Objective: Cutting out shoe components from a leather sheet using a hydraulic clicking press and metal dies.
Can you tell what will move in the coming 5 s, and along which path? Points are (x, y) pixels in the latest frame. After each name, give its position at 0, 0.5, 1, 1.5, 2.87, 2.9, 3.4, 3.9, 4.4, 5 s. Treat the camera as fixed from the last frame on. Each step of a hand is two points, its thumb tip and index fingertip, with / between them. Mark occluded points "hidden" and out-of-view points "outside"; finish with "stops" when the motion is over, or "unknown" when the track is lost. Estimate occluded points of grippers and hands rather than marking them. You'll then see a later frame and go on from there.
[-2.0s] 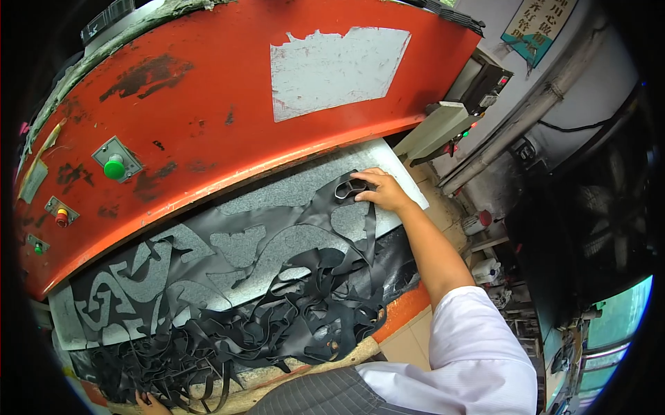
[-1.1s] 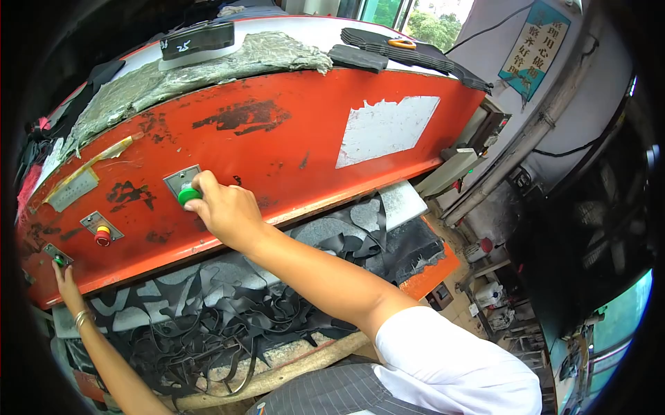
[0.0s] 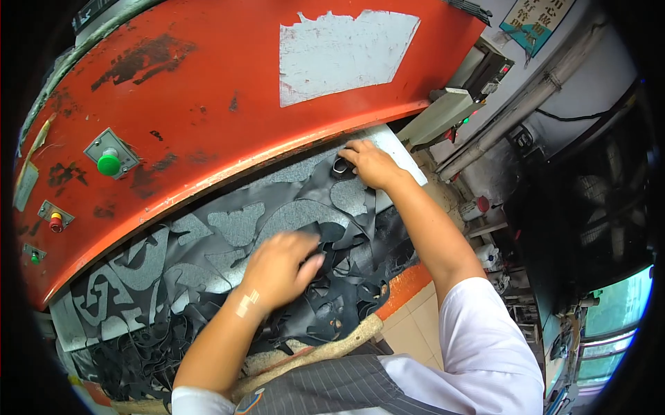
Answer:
small curved metal cutting die: (343, 165) (319, 186) (322, 180) (317, 186) (312, 198) (312, 198) (342, 153) (273, 191) (270, 196) (269, 200)
black leather sheet: (223, 244) (217, 240) (213, 238) (206, 254) (206, 254) (206, 254) (216, 231) (217, 250) stops
left hand: (318, 265)/(311, 244) (326, 231)/(316, 209) (340, 242)/(326, 219) (173, 264)/(142, 240) (280, 380)/(271, 364) (278, 370)/(271, 353) (254, 227)/(248, 206) (220, 309)/(212, 289) (130, 327)/(126, 312) (84, 340)/(71, 325)
right hand: (355, 167)/(343, 153) (336, 180)/(318, 168) (329, 180)/(317, 152) (306, 210)/(310, 183) (319, 285)/(304, 270) (330, 239)/(311, 223) (337, 171)/(342, 153) (287, 209)/(281, 181) (286, 215)/(284, 180) (180, 329)/(182, 306)

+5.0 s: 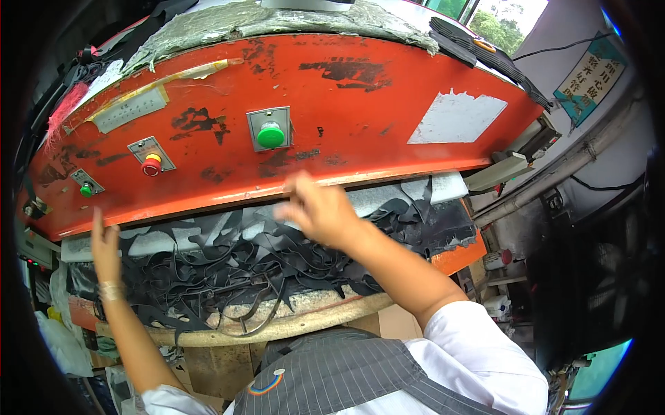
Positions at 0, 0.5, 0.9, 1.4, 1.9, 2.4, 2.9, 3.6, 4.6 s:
small curved metal cutting die: (360, 158) (361, 158) (363, 158) (349, 152) (321, 156) (327, 156) hidden hidden (284, 186)
black leather sheet: (260, 226) (260, 226) (260, 226) (271, 203) (272, 212) (272, 212) (272, 212) (267, 205) (262, 214)
sliding press table with white cutting board: (275, 265) (279, 255) (280, 252) (280, 252) (280, 252) (280, 252) (280, 252) (274, 252) (270, 246)
left hand: (113, 228)/(102, 210) (330, 327)/(321, 306) (320, 281)/(317, 272) (298, 173)/(299, 160) (301, 177)/(300, 158) (207, 161)/(191, 148) (114, 209)/(109, 197) (286, 218)/(289, 205) (272, 203)/(267, 193)
right hand: (279, 215)/(291, 195) (335, 321)/(332, 305) (365, 204)/(372, 184) (348, 162)/(351, 147) (332, 169)/(329, 146) (335, 170)/(345, 136) (288, 191)/(297, 169) (351, 326)/(339, 308) (293, 201)/(288, 174)

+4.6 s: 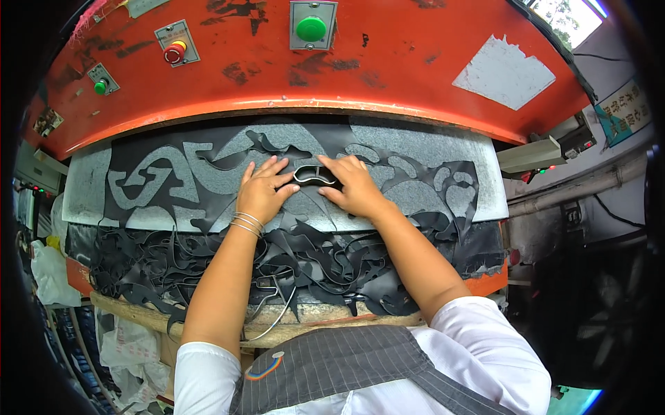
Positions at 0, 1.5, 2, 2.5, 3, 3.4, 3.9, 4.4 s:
small curved metal cutting die: (314, 175) hidden (329, 187) (307, 159) (117, 212) (116, 212) hidden hidden
black leather sheet: (291, 185) (291, 185) (291, 185) (262, 169) (230, 174) stops
sliding press table with white cutting board: (286, 239) (271, 249) (251, 239) (237, 225) (237, 225) (237, 225) (237, 225) (219, 242)
left hand: (297, 189)/(292, 176) (199, 319)/(199, 329) (185, 309)/(183, 319) (118, 205)/(114, 205) (113, 220)/(102, 201) (110, 219)/(104, 205) (67, 206)/(70, 206) (126, 311)/(128, 312)
right hand: (322, 192)/(321, 160) (330, 346)/(328, 330) (337, 205)/(349, 169) (293, 168)/(308, 154) (119, 223)/(114, 203) (117, 230)/(112, 202) (326, 73)/(450, 94) (104, 247)/(136, 203)

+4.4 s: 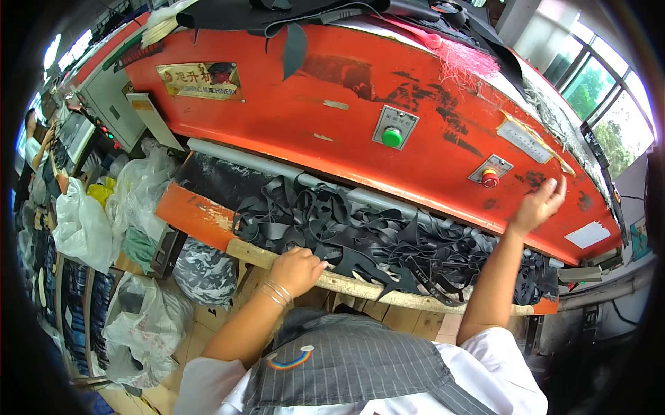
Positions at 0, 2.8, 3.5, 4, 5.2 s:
black leather sheet: (437, 186) (437, 186) (425, 188) (409, 181) (431, 177)
sliding press table with white cutting board: (359, 241) (376, 238) stops
left hand: (327, 262)/(317, 265) (291, 306)/(288, 304) (384, 258)/(379, 240) (386, 183)/(381, 170) (422, 202)/(420, 190)
right hand: (549, 178)/(559, 174) (506, 187)/(511, 174) (503, 222)/(507, 223) (492, 192)/(505, 191) (471, 212)/(480, 197)

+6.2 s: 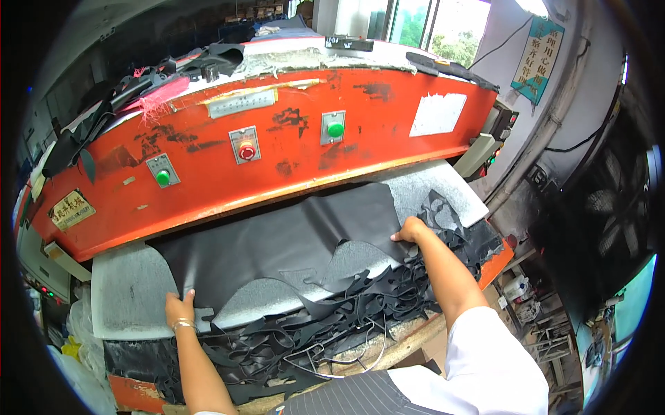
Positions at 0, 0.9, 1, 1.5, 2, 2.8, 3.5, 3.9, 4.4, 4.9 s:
large arched metal cutting die: (338, 351) (338, 351) (350, 363) (354, 373) (214, 281) (217, 280) (212, 281) (202, 300) hidden hidden
sliding press table with white cutting board: (301, 306) (301, 306) (301, 306) (301, 306) (301, 306) (301, 306) (301, 306) (301, 306) (301, 306) (283, 322)
left hand: (190, 293)/(177, 298) (216, 347)/(193, 332) (213, 352)/(195, 341) (194, 303)/(189, 295) (191, 308)/(172, 290) (182, 290)/(167, 270) (175, 289)/(161, 267) (164, 294)/(163, 289) (183, 362)/(181, 369) outside
right hand: (390, 240)/(407, 232) (381, 365)/(359, 353) (395, 366)/(368, 355) (420, 398)/(394, 370) (232, 317)/(220, 291) (244, 301)/(246, 278) (240, 303)/(244, 283) (320, 235)/(342, 203) (366, 274)/(386, 243) outside/(299, 403)

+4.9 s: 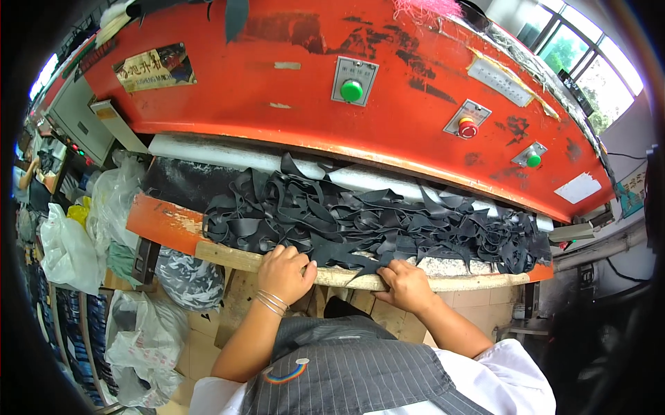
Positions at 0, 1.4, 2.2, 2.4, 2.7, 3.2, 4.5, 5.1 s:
large arched metal cutting die: hidden (384, 119) (373, 135) (374, 132) (373, 132) (374, 137) hidden (399, 151)
sliding press table with white cutting board: (348, 220) (356, 197) (356, 197) (356, 197) (356, 197) (356, 197) (294, 194) (275, 210)
left hand: (313, 264)/(305, 266) (327, 154)/(322, 135) (316, 138)/(315, 133) (315, 137)/(314, 132) (314, 136)/(312, 131) (316, 137)/(314, 133) (372, 241)/(364, 242) (365, 285)/(358, 285)
right hand: (379, 294)/(382, 271) (417, 119)/(421, 121) (404, 159)/(410, 144) (404, 173)/(412, 150) (403, 172)/(410, 149) (406, 173)/(413, 152) (398, 260)/(399, 238) (437, 179)/(444, 145)

